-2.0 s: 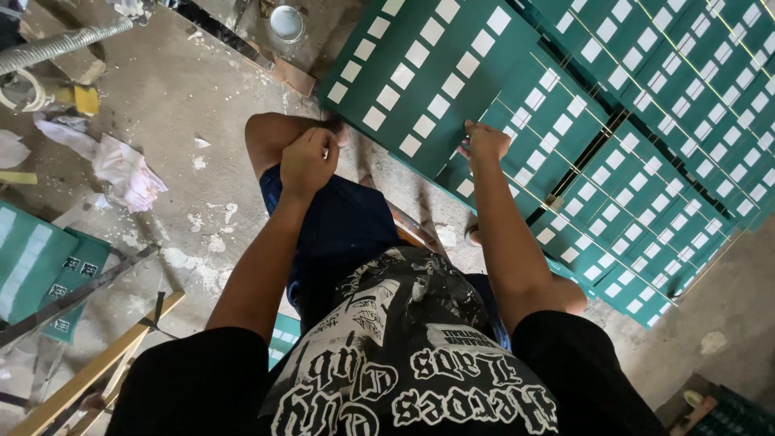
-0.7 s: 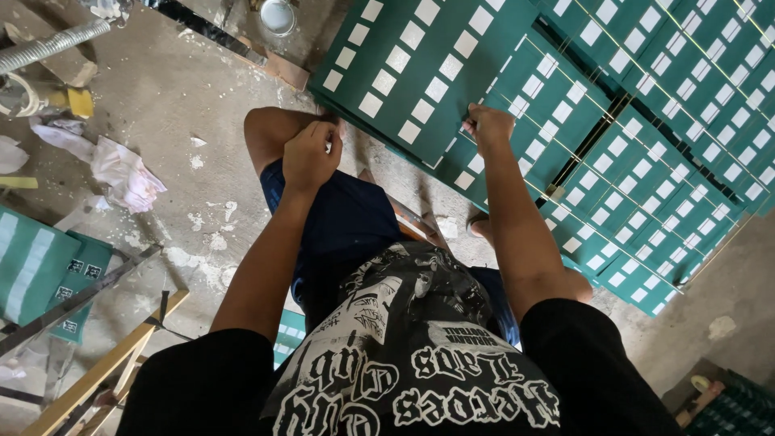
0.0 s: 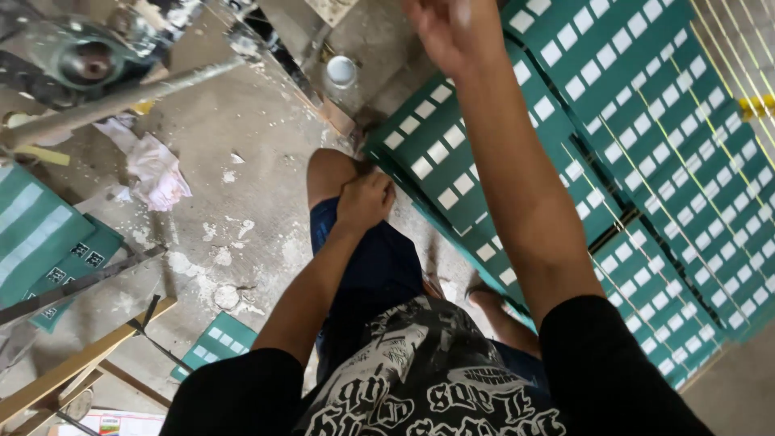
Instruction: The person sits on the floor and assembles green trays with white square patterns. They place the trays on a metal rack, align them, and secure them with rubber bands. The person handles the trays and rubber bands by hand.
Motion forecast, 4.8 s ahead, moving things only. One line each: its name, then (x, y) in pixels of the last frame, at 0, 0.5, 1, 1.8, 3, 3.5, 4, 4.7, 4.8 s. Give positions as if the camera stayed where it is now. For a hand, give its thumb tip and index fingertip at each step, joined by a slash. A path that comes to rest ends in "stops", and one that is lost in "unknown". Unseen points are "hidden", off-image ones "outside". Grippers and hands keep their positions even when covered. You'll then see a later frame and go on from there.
left hand: (391, 187)/(387, 186) (378, 187)/(371, 189) (383, 183)/(378, 184) (396, 178)/(393, 177) (394, 179)/(391, 179) (389, 181)/(385, 178) (387, 183)/(384, 180) (396, 200)/(396, 191) (398, 205)/(400, 189)

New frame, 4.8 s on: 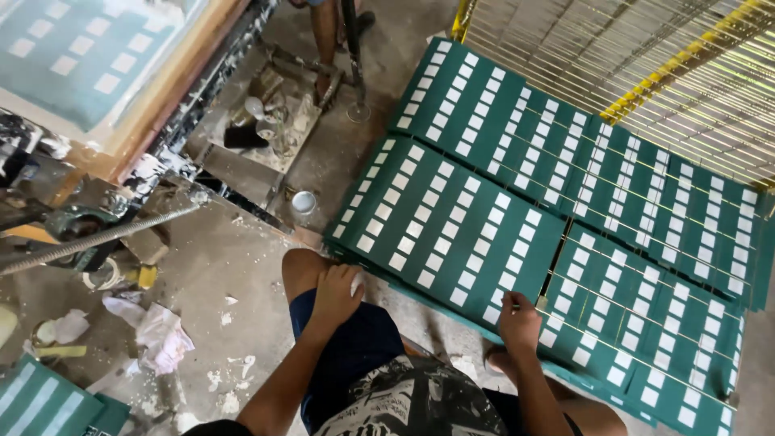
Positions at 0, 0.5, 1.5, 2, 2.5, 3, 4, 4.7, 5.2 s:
green sheet with white squares: hidden hidden hidden hidden (576, 141) (549, 154) (528, 133) stops
left hand: (362, 284)/(360, 270) (365, 269)/(349, 238) (359, 268)/(353, 248) (369, 256)/(364, 237) (376, 252)/(372, 236) (373, 255)/(373, 239) (376, 250)/(376, 236) (369, 264)/(369, 248) (364, 267)/(363, 255)
right hand: (508, 296)/(508, 295) (380, 251)/(381, 227) unknown

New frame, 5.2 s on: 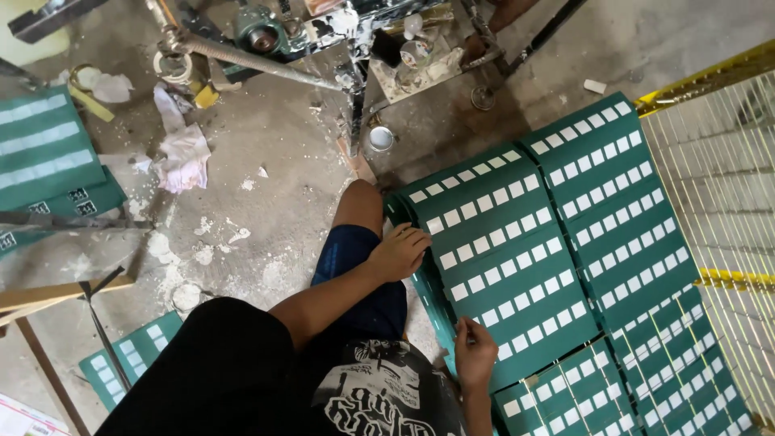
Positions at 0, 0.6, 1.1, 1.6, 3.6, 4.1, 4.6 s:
green sheet with white squares: hidden hidden hidden hidden hidden (651, 275) outside
left hand: (421, 255)/(428, 245) (416, 262)/(424, 251) (413, 266)/(421, 256) (415, 262)/(423, 251) (414, 252)/(418, 239) (422, 237)/(427, 228) (445, 221)/(453, 213)

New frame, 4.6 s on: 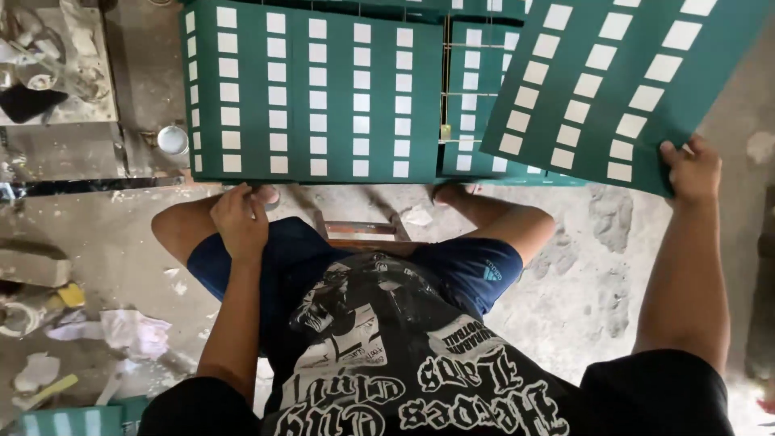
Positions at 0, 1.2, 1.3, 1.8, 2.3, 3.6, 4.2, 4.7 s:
green sheet with white squares: (602, 63) (523, 108) (523, 108) (521, 104) (525, 153) stops
left hand: (254, 198)/(247, 187) (254, 202)/(252, 189) (253, 202)/(251, 189) (252, 201)/(250, 189) (255, 201)/(251, 186) (277, 206)/(273, 191) (288, 195)/(285, 186) (287, 193)/(285, 183)
right hand: (662, 144)/(669, 129) (585, 142)/(597, 126) (585, 143)/(596, 127) (583, 139)/(593, 125) (592, 132)/(610, 125) (424, 209)/(424, 205) (435, 207)/(433, 202) (436, 199)/(435, 195)

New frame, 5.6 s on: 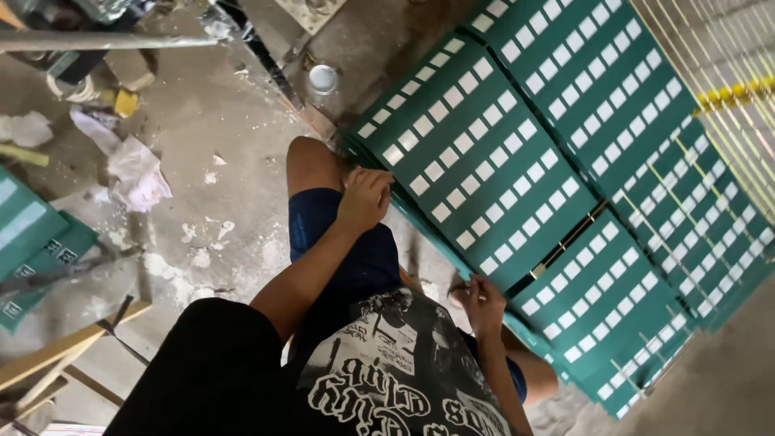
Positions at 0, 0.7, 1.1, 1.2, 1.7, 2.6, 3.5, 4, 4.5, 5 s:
green sheet with white squares: hidden hidden hidden hidden (431, 6) (603, 237) (532, 220) (550, 234) (591, 241) (670, 261)
left hand: (387, 189)/(391, 179) (392, 200)/(393, 187) (387, 196)/(387, 179) (387, 198)/(388, 181) (381, 185)/(378, 166) (504, 199)/(525, 174) (449, 107)/(447, 114) (467, 110)/(447, 127) (478, 175)/(478, 157) (333, 175)/(338, 180)

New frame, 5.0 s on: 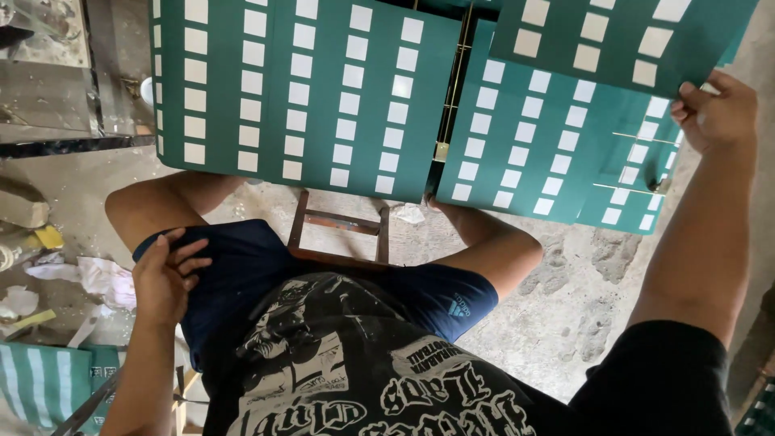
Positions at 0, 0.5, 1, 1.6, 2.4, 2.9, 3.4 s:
green sheet with white squares: (599, 18) (541, 8) (541, 20) outside stops
green sheet with white squares: hidden hidden hidden hidden outside outside (216, 35)
left hand: (159, 238)/(179, 232) (165, 247)/(181, 234) (169, 244)/(178, 231) (174, 236)/(186, 222) (134, 176)/(84, 153) (151, 184)/(116, 165) (148, 131)/(195, 111)
right hand: (683, 89)/(683, 67) (640, 35)/(647, 16) (631, 33)/(636, 24) (462, 91)/(457, 91) unknown

